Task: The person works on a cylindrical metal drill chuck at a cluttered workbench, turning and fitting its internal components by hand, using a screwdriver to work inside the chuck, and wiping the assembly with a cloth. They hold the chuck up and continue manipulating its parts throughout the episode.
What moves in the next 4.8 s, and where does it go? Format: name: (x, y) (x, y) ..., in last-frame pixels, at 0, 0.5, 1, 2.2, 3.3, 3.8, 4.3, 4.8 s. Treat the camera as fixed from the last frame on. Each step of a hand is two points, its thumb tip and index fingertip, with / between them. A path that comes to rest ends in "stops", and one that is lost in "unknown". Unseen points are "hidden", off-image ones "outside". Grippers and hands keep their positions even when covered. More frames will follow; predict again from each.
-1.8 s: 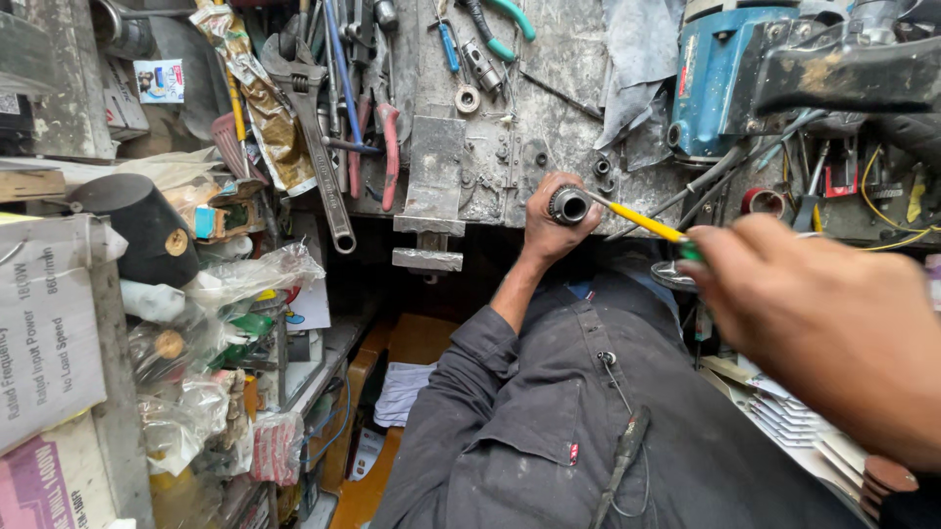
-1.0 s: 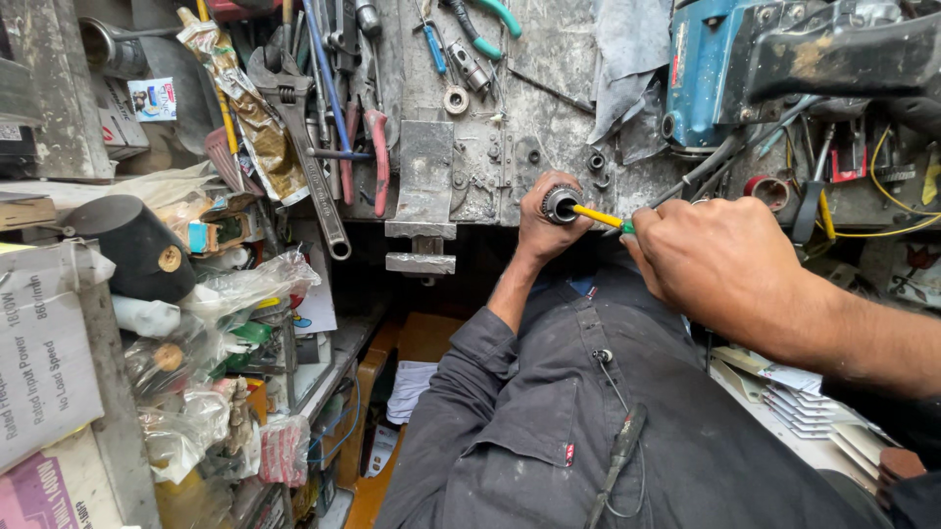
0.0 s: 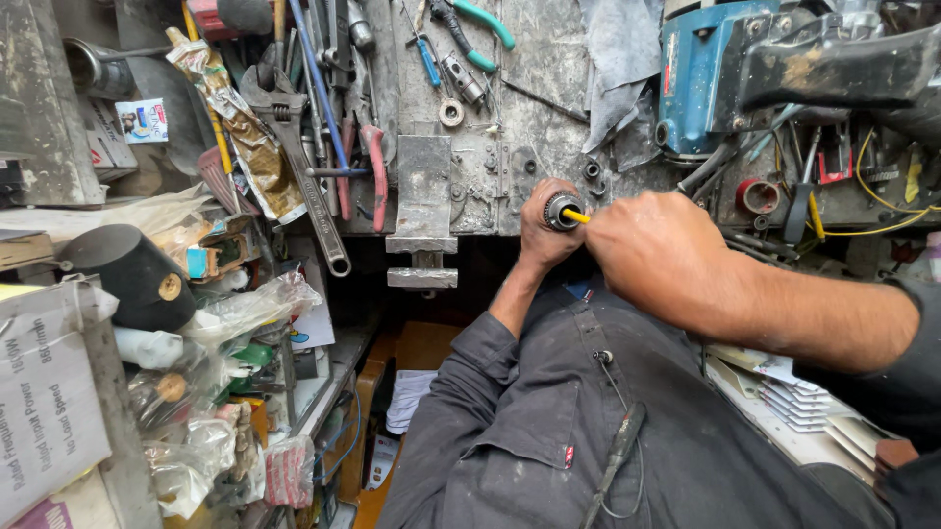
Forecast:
cylindrical geared metal drill chuck: (562, 212) (559, 209) (566, 206) (588, 227) (712, 330) (649, 250) (578, 211) (580, 217)
yellow screwdriver with green handle: (581, 217) (636, 228) (588, 216) (778, 175) (740, 221) (708, 189) (646, 178) (635, 181)
left hand: (585, 216)/(573, 198) (587, 213)/(573, 197) (599, 203)/(578, 189) (630, 233)/(611, 212) (760, 378)/(747, 327) (636, 269)/(654, 206) (524, 184)/(584, 187) (546, 185)/(601, 199)
right hand: (617, 251)/(629, 253) (670, 257)/(698, 242) (623, 251)/(635, 247) (838, 206)/(838, 171) (797, 264)/(790, 240) (745, 256)/(735, 226) (590, 250)/(631, 216) (576, 258)/(614, 221)

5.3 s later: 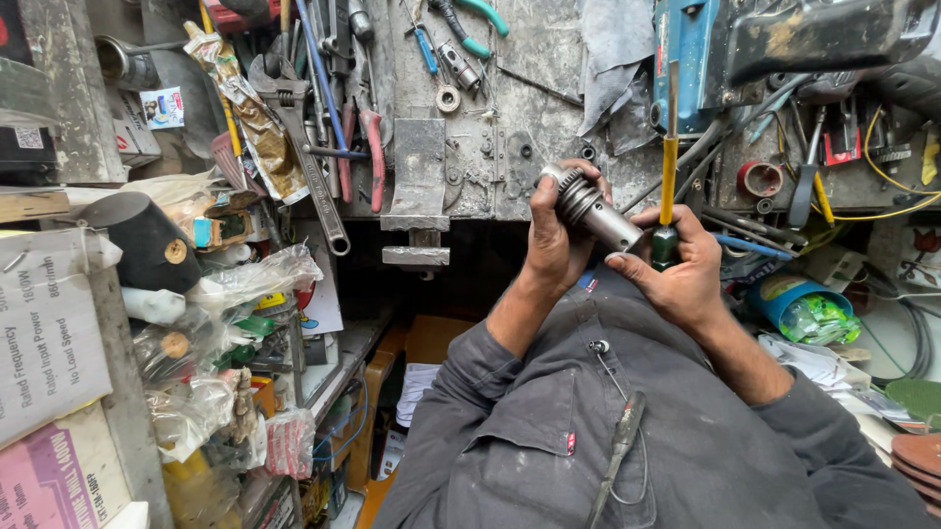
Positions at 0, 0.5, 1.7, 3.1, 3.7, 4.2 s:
cylindrical geared metal drill chuck: (593, 210) (587, 219) (519, 190) (523, 189) (545, 194) (544, 196)
yellow screwdriver with green handle: (669, 176) (666, 200) (598, 90) (601, 97) stops
small steel cylindrical insert: (459, 66) (459, 66) (459, 66) (595, 137) (608, 188) (613, 197)
left hand: (543, 178)/(591, 176) (549, 201)/(592, 183) (526, 179)/(510, 169) (495, 168)/(523, 177) (505, 175)/(527, 179) (506, 183)/(521, 170)
right hand: (611, 263)/(639, 224) (607, 275)/(638, 234) (601, 142)/(606, 117) (601, 145)/(589, 126) (623, 195)/(610, 169) (639, 199)/(609, 175)

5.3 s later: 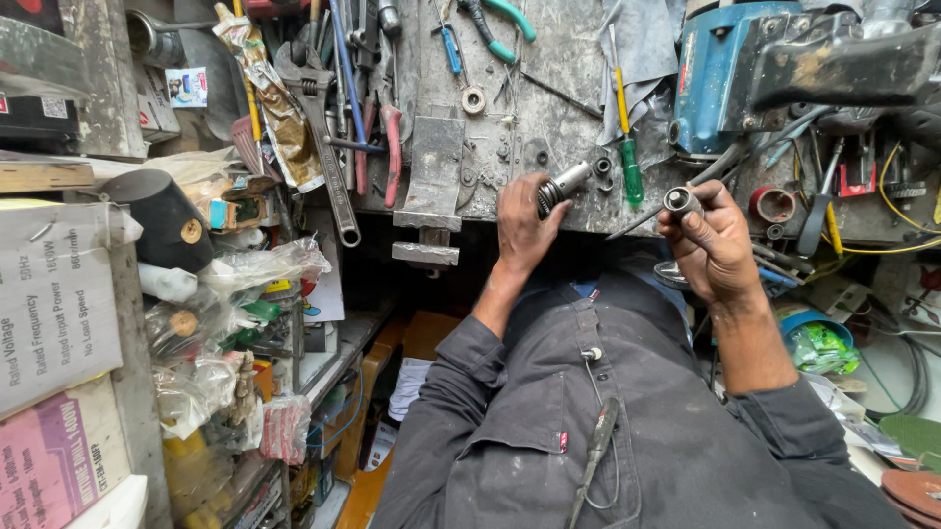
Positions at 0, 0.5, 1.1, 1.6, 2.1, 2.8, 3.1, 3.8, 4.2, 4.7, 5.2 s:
cylindrical geared metal drill chuck: (562, 187) (566, 177) (575, 184) (580, 204) (602, 246) (605, 254) (610, 257) (617, 268) (618, 277) (615, 273) (605, 274)
small steel cylindrical insert: (681, 201) (671, 209) (660, 220) (667, 217) (666, 239) (662, 253) (665, 257) (664, 270) (672, 277) (669, 272) hidden
left hand: (570, 202)/(546, 174) (581, 196)/(574, 159) (582, 208)/(570, 171) (590, 216)/(584, 184) (595, 265)/(611, 228) (610, 276)/(621, 237) (607, 281)/(615, 239) (623, 293)/(631, 253) (625, 303)/(635, 262) (618, 299)/(629, 256) (601, 270)/(615, 245)
right hand: (691, 215)/(691, 195) (676, 222)/(679, 197) (655, 237)/(671, 210) (660, 233)/(672, 204) (655, 257)/(655, 229) (651, 268)/(648, 232) (662, 278)/(650, 231) (669, 281)/(654, 248) (663, 283)/(675, 264) (661, 279)/(670, 259) (600, 294)/(613, 259)

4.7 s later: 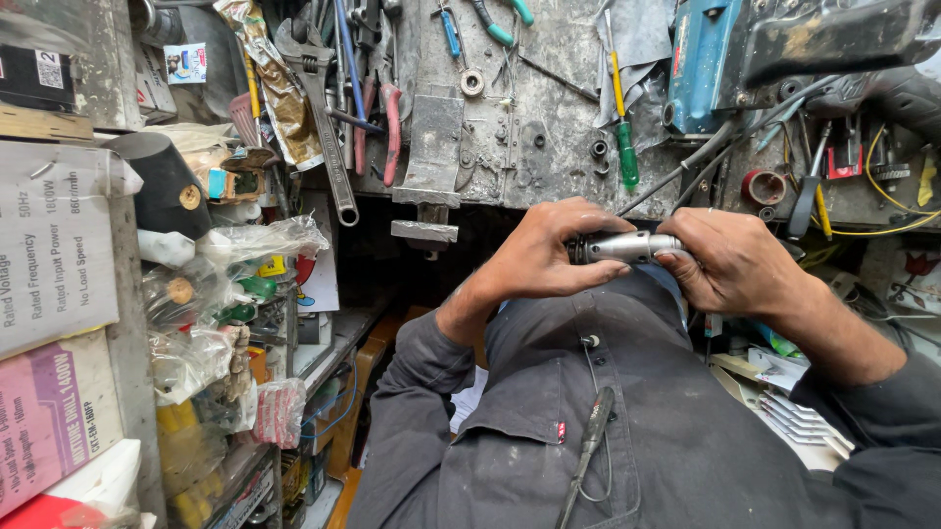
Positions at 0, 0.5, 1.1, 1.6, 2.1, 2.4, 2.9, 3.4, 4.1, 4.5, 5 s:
cylindrical geared metal drill chuck: (612, 248) (601, 251) (584, 202) (575, 203) (576, 207) (574, 212) (552, 195) (546, 193) (492, 129) (500, 130) (586, 212)
long dark drill bit: (559, 78) (559, 78) (559, 78) (559, 78) (559, 78) (559, 78) (559, 78) (552, 74) (606, 190) (586, 200) hidden
left hand: (614, 274)/(625, 232) (597, 249)/(611, 222) (579, 204)/(581, 180) (548, 187)/(580, 189) (549, 188)/(584, 195) (549, 189)/(581, 194) (535, 177)/(559, 172) (575, 198)/(565, 185) (500, 125)/(521, 144) (496, 106)/(523, 130) (651, 212)/(625, 217)
right hand: (656, 256)/(664, 237) (597, 271)/(610, 234) (612, 247)/(636, 187) (582, 225)/(595, 191) (585, 227)/(601, 196) (597, 220)/(616, 184) (609, 130)/(626, 101) (563, 89)/(574, 78) (633, 205)/(626, 195) (607, 216)/(608, 205) (624, 230)/(600, 228)

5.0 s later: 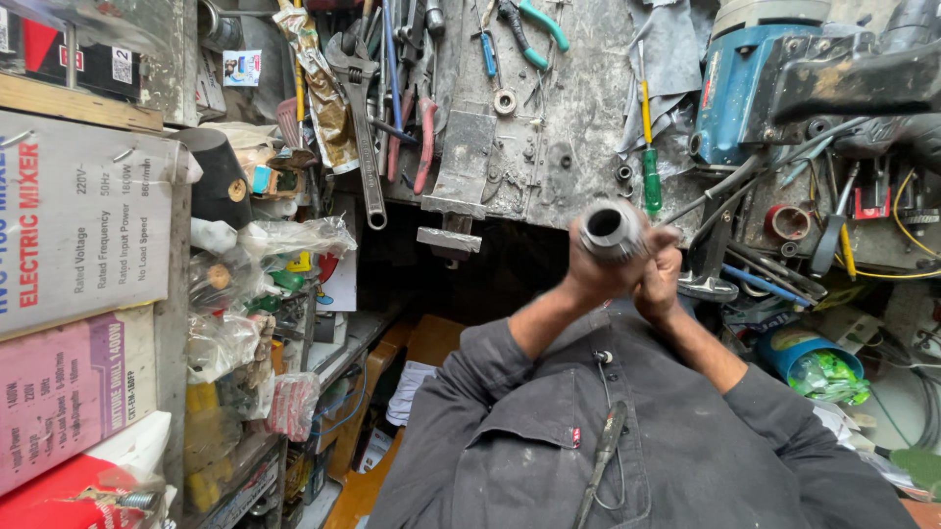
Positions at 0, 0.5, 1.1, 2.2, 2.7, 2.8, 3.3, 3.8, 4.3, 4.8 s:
cylindrical geared metal drill chuck: (609, 234) (673, 346) (676, 340) (680, 343) (677, 341) (677, 340) (672, 332) (670, 326) (632, 317) (596, 292)
long dark drill bit: hidden hidden hidden hidden hidden hidden hidden hidden (628, 241) (753, 249)
left hand: (674, 238)/(648, 240) (705, 350)/(678, 320) (712, 347)/(684, 319) (724, 341)/(686, 320) (727, 345)/(683, 319) (724, 343)/(681, 317) (723, 329)/(677, 308) (717, 315)/(675, 303) (672, 292)/(640, 288) (639, 262)/(605, 267)
right hand: (645, 255)/(620, 251) (652, 303)/(632, 296) (660, 303)/(645, 300) (735, 330)/(730, 333) (668, 311)/(658, 307) (664, 313)/(655, 306) (660, 295)/(635, 292) (634, 289)/(628, 289) (627, 246)/(622, 255) (785, 241)/(825, 232)

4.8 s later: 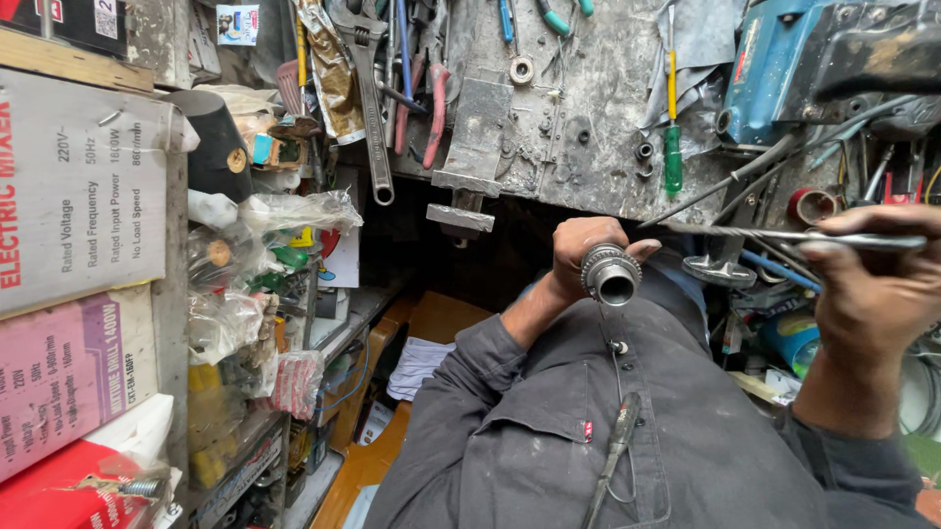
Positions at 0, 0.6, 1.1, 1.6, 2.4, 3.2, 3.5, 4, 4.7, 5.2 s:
cylindrical geared metal drill chuck: (610, 275) (625, 270) (622, 266) (624, 265) (629, 288) (558, 161) (564, 157) (580, 154) (574, 172) (583, 162)
long dark drill bit: (794, 237) (664, 288) hidden hidden (733, 250) (669, 228) (657, 231) (635, 238) (635, 236) (606, 123)
left hand: (657, 245)/(621, 250) (666, 255)/(632, 258) (663, 250)/(630, 256) (661, 259)/(633, 258) (672, 254)/(638, 264) (534, 126)/(566, 152) (556, 124)/(581, 151) (607, 145)/(614, 178) (606, 162)/(607, 178) (552, 150)/(602, 161)
right hand: (817, 228)/(861, 220) (821, 336)/(767, 347) (738, 294)/(709, 316) (700, 278)/(689, 307) (902, 205)/(842, 263) (778, 252)/(718, 241) (683, 242)/(669, 235) (645, 252)/(648, 242) (646, 247)/(647, 241) (613, 157)/(613, 143)

